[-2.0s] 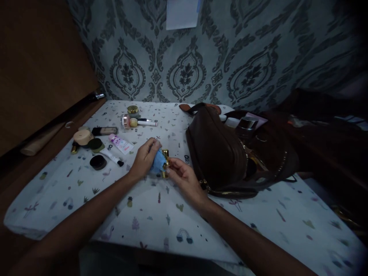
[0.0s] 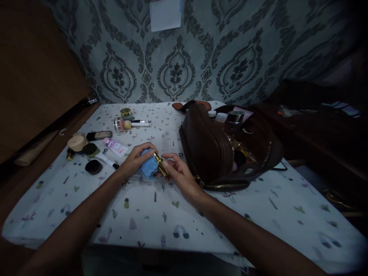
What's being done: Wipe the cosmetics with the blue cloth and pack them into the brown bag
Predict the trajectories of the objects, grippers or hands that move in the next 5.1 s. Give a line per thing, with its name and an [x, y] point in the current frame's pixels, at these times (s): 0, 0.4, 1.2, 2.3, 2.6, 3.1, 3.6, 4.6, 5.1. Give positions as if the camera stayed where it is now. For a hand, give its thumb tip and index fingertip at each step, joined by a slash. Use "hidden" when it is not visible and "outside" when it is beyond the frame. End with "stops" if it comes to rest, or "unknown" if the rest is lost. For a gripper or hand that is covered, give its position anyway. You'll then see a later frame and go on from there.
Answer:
blue cloth: [149, 166] [148, 166] [154, 169] [153, 166] [172, 157] [214, 167] [213, 171] stops
gold cosmetic tube: [160, 164] [158, 160] [167, 177] [164, 177] [194, 182] [330, 142] [241, 119] hidden hidden
left hand: [155, 150]/[155, 155] [155, 149]/[154, 154] [159, 152]/[153, 162] [163, 146]/[156, 150] [182, 142]/[174, 140] [208, 150]/[233, 143] [204, 153]/[226, 144] [203, 153]/[228, 145] [206, 154]/[229, 143]
right hand: [162, 161]/[162, 158] [160, 164]/[160, 161] [164, 166]/[159, 173] [161, 191]/[161, 172] [192, 203]/[192, 180] [334, 144]/[331, 128] [237, 127]/[238, 113] [220, 139]/[210, 140] [259, 181]/[255, 192]

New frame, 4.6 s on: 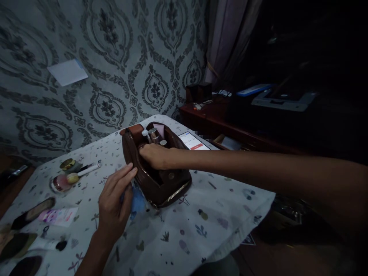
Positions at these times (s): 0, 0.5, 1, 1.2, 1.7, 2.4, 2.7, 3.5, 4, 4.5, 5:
blue cloth: [137, 201] [137, 201] [131, 207] [126, 200] [64, 218] [74, 208] [14, 237] [60, 228] [62, 214] [72, 214] [82, 215]
foundation bottle with black cap: [33, 213] [33, 213] [33, 213] [33, 213] [33, 213] [33, 213] [22, 219] [30, 218] [68, 202] [102, 187] [100, 187]
pink and white squeeze tube: [59, 216] [59, 216] [59, 216] [59, 216] [61, 219] [67, 224] [63, 222] stops
left hand: [129, 185]/[139, 171] [129, 185]/[138, 169] [125, 185]/[137, 168] [116, 190]/[129, 171] [44, 214]/[51, 207] [59, 199]/[64, 195] [53, 206]/[47, 201] [61, 203]/[70, 191] [80, 192]/[85, 189] [100, 207]/[106, 196] [73, 202]/[79, 196]
right hand: [149, 158]/[145, 161] [159, 195]/[164, 204] [133, 248]/[135, 257] [113, 232]/[114, 236] [97, 232]/[106, 236] [99, 233]/[107, 237] [99, 234]/[106, 238] [112, 230]/[103, 224] [105, 240]/[97, 234] [108, 215]/[110, 223] [111, 195]/[108, 188]

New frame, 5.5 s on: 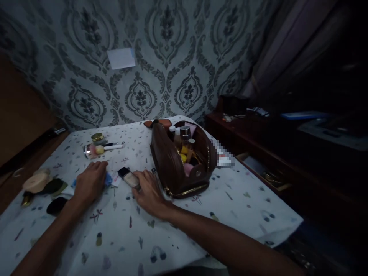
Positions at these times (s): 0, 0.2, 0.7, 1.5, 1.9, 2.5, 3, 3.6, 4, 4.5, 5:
blue cloth: [108, 179] [126, 185] [125, 184] [122, 175] [116, 180] [120, 176] [115, 185] [124, 191] [112, 192] [116, 191] [126, 173]
foundation bottle with black cap: [129, 178] [133, 186] [132, 183] [132, 177] [129, 185] [128, 187] [125, 185] [129, 189] [123, 189] [123, 186] [137, 179]
left hand: [106, 169]/[109, 167] [126, 169]/[126, 170] [128, 171]/[127, 171] [126, 170]/[126, 168] [117, 166]/[120, 172] [124, 171]/[125, 165] [114, 164]/[114, 177] [125, 174]/[134, 169] [108, 165]/[120, 170] [112, 166]/[117, 174] [132, 181]/[124, 158]
right hand: [135, 189]/[132, 176] [133, 194]/[128, 179] [128, 197]/[128, 177] [131, 181]/[131, 174] [126, 191]/[126, 182] [126, 182]/[129, 186] [121, 193]/[125, 182] [124, 184]/[128, 183] [120, 189]/[123, 187] [123, 184]/[126, 183] [135, 171]/[135, 168]

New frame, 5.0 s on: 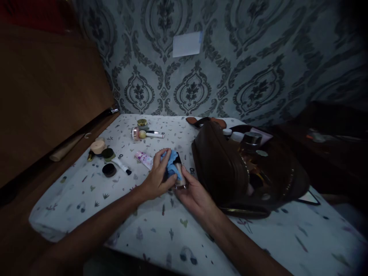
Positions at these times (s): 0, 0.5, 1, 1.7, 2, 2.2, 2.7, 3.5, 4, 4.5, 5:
blue cloth: [172, 164] [179, 176] [182, 179] [188, 191] [173, 169] [173, 170] [171, 167] [164, 185] [223, 186] [226, 188] [220, 185]
foundation bottle with black cap: [179, 173] [182, 163] [181, 165] [184, 167] [182, 175] [179, 175] [183, 173] [197, 167] [347, 193] [294, 167] [266, 166]
left hand: [176, 174]/[174, 149] [177, 179]/[190, 169] [178, 182]/[191, 175] [184, 193]/[195, 189] [173, 170]/[178, 165] [173, 170]/[177, 165] [173, 169]/[175, 166] [176, 178]/[174, 166] [225, 185]/[233, 172] [217, 187]/[247, 181] [213, 185]/[243, 181]
right hand: [178, 165]/[178, 162] [183, 163]/[184, 166] [184, 162]/[184, 168] [186, 162]/[183, 173] [182, 164]/[180, 167] [181, 164]/[179, 167] [183, 163]/[180, 166] [194, 173]/[197, 151] [352, 205]/[347, 180] [288, 175]/[282, 161] [262, 175]/[252, 158]

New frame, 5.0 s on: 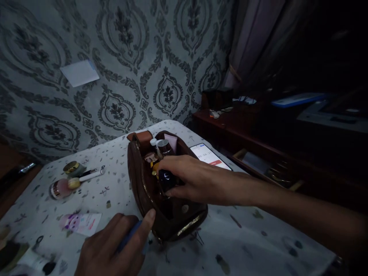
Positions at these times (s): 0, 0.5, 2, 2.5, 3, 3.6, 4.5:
blue cloth: [131, 234] [131, 236] [132, 235] [148, 243] [148, 242] [149, 242] [146, 248]
right hand: [167, 193]/[152, 179] [161, 186]/[149, 179] [150, 170]/[144, 170] [142, 171]/[138, 170] [138, 171]/[139, 168] [155, 174]/[148, 170] [163, 183]/[155, 182]

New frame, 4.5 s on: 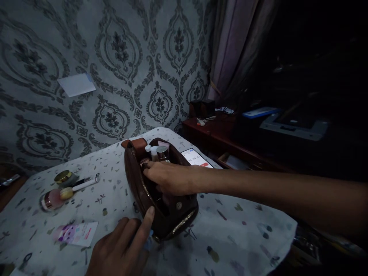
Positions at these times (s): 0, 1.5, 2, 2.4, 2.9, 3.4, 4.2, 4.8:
blue cloth: [148, 242] hidden [150, 240] [148, 240] [147, 240] [140, 236] [125, 232] [104, 227]
right hand: [160, 185]/[152, 185] [143, 159]/[135, 158] unknown

